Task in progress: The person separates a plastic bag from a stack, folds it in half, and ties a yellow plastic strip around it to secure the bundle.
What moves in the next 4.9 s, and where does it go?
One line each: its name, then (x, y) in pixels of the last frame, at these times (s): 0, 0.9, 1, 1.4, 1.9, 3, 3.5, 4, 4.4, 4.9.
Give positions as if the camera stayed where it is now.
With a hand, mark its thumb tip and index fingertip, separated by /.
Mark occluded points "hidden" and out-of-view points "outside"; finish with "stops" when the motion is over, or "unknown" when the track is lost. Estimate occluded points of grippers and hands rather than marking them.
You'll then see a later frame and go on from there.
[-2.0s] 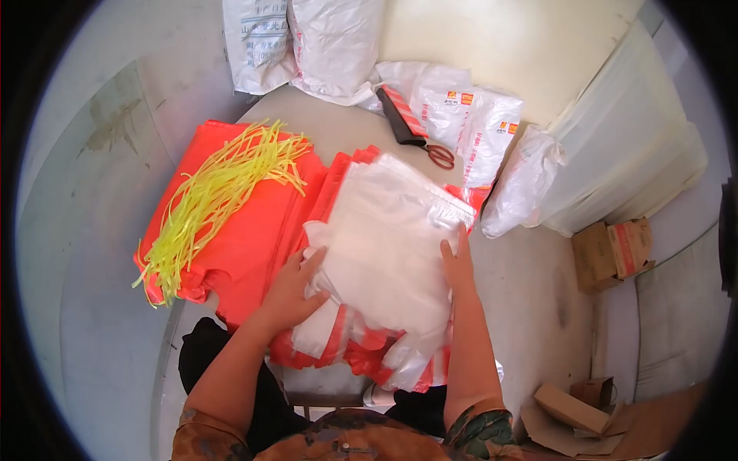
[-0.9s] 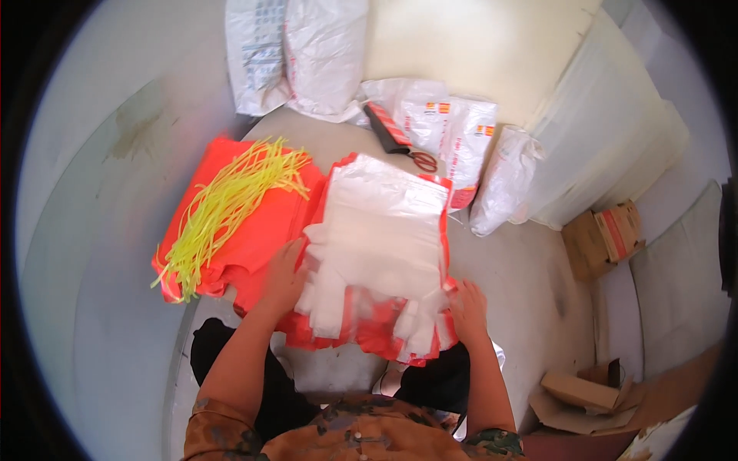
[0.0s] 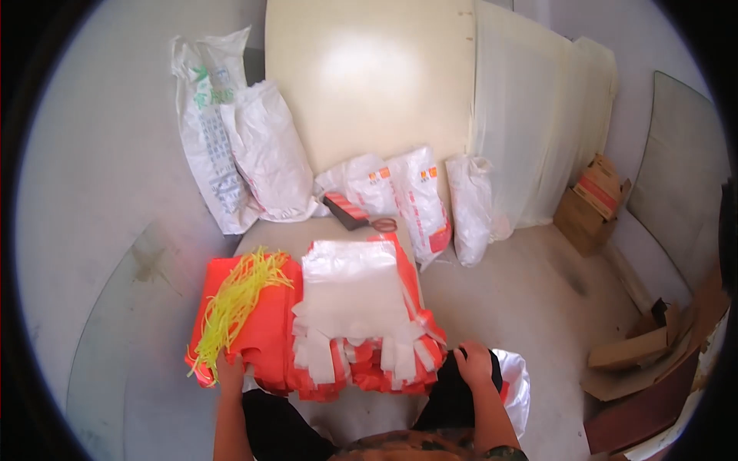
left hand: (238, 356)/(222, 345) (255, 373)/(249, 369) (257, 374)/(251, 370) (263, 374)/(256, 373) (266, 372)/(257, 375) (268, 375)/(259, 378) (265, 373)/(258, 374) stops

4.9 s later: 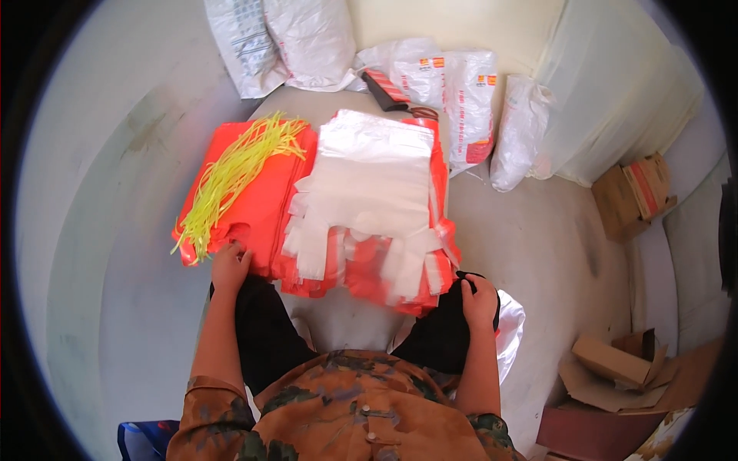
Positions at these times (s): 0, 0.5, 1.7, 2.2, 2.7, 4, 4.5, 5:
left hand: (248, 253)/(240, 253) (247, 254)/(239, 255) (245, 256)/(238, 258) (276, 243)/(273, 233) (307, 203)/(309, 197) (314, 239)/(306, 209) (351, 225)/(357, 210) (352, 239)/(358, 232)
right hand: (465, 282)/(469, 276) (410, 242)/(411, 235) (377, 227)/(380, 214) (381, 215)/(385, 216) (379, 214)/(382, 215) (375, 254)/(368, 248) (367, 259)/(366, 254) (378, 243)/(377, 233)

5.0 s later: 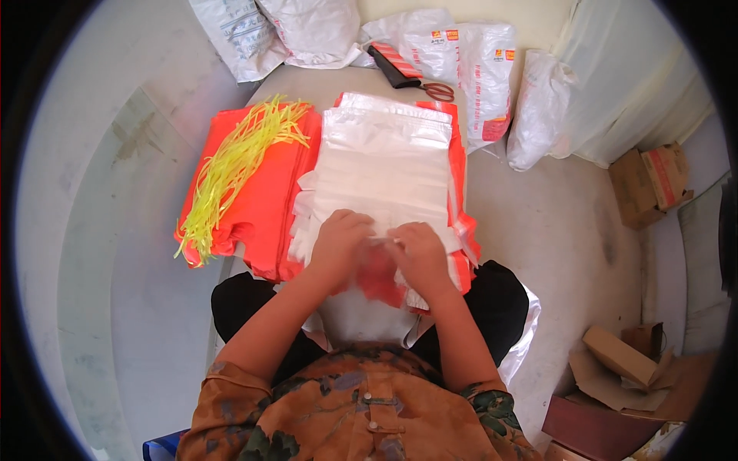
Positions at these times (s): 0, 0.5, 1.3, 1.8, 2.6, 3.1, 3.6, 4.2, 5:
left hand: (364, 240)/(370, 233) (372, 217)/(372, 213) (364, 225)/(368, 219) (364, 250)/(372, 243) (365, 251)/(372, 243) (368, 240)/(370, 235) (368, 243)/(371, 231) (353, 239)/(369, 224) (337, 246)/(351, 229)
right hand: (392, 245)/(391, 234) (449, 235)/(453, 217) (437, 260)/(449, 236) (423, 233)/(418, 218) (399, 230)/(394, 221) (395, 260)/(392, 251) (396, 254)/(386, 237) (404, 244)/(391, 229) (409, 249)/(397, 240)

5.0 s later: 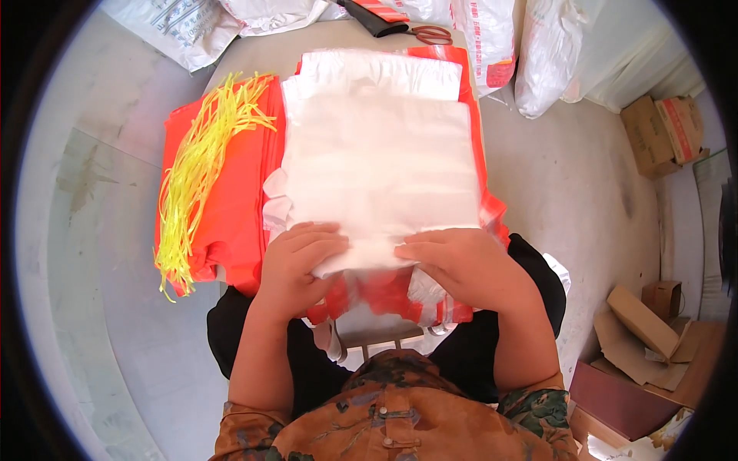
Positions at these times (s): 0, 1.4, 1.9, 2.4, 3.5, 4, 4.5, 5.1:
white plastic bag: (381, 184) (394, 195) (380, 198) (381, 187) (384, 186) (380, 183) (382, 179) (389, 210)
left hand: (329, 262)/(343, 240) (409, 238)/(428, 203) (316, 242)/(336, 232) (324, 217)/(326, 218) (312, 210)/(301, 207) (319, 250)/(324, 212) (307, 242)/(315, 212) (304, 223)/(309, 223)
right hand: (424, 259)/(406, 248) (427, 286)/(416, 283) (433, 258)/(418, 248) (423, 189)/(420, 195) (470, 213)/(467, 197) (469, 244)/(446, 216) (481, 229)/(456, 210) (482, 237)/(478, 208)

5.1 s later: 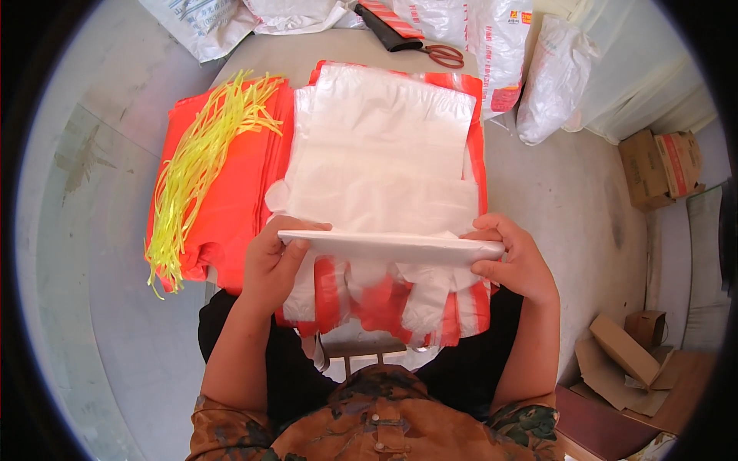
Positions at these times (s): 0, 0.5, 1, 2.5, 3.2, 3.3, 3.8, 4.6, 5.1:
white plastic bag: (390, 230) (389, 212) (386, 208) (385, 212) (382, 209) (381, 210) (385, 214) (403, 235) (404, 235)
left hand: (305, 236)/(309, 236) (306, 210)/(295, 182) (309, 206)/(292, 165) (357, 248)/(374, 213) (343, 242)/(357, 205) (345, 243)/(357, 207) (343, 238)/(359, 215) (386, 282)/(374, 237) (393, 298)/(376, 235)
right hand: (477, 264)/(475, 235) (473, 224)/(467, 206) (464, 215)/(472, 177) (423, 232)/(420, 204) (423, 232)/(407, 209) (423, 235)/(407, 212) (453, 233)/(435, 215) (440, 209)/(446, 183) (422, 229)/(432, 180)

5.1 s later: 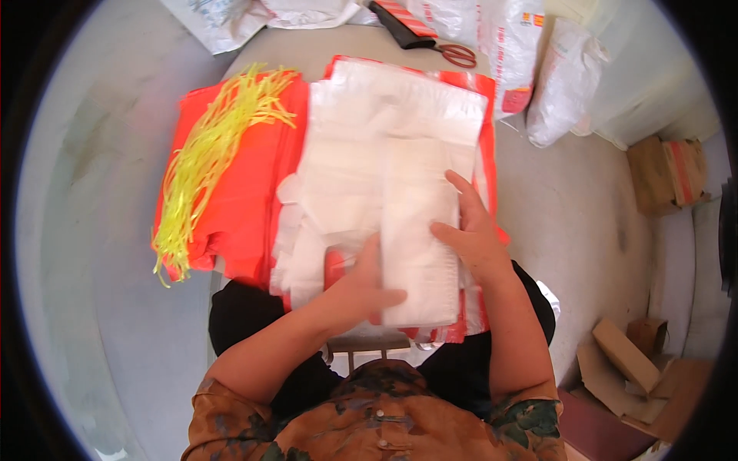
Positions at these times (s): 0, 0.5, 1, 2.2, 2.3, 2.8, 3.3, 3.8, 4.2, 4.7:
white plastic bag: (417, 230) (442, 225) (441, 224) (433, 233) (437, 231) (445, 229) stops
yellow plastic strip: hidden hidden hidden (358, 187) (364, 187) (377, 184) (396, 191) (480, 218) stops
left hand: (405, 293)/(390, 230) (265, 205)/(257, 188) (230, 216)/(222, 208) (424, 224)/(427, 221) (426, 223)/(429, 220) (435, 217)/(434, 212) (428, 218)/(421, 202) (383, 222)/(383, 187) (362, 205)/(361, 180) (357, 189)/(369, 169)
right hand: (437, 226)/(448, 178) (458, 222)/(459, 184) (459, 221)/(459, 183) (456, 220)/(464, 176) (462, 211)/(464, 178) (487, 195)/(457, 182) (481, 221)/(463, 213) (494, 223)/(480, 211) (494, 213)/(482, 215) (493, 212)/(483, 220)

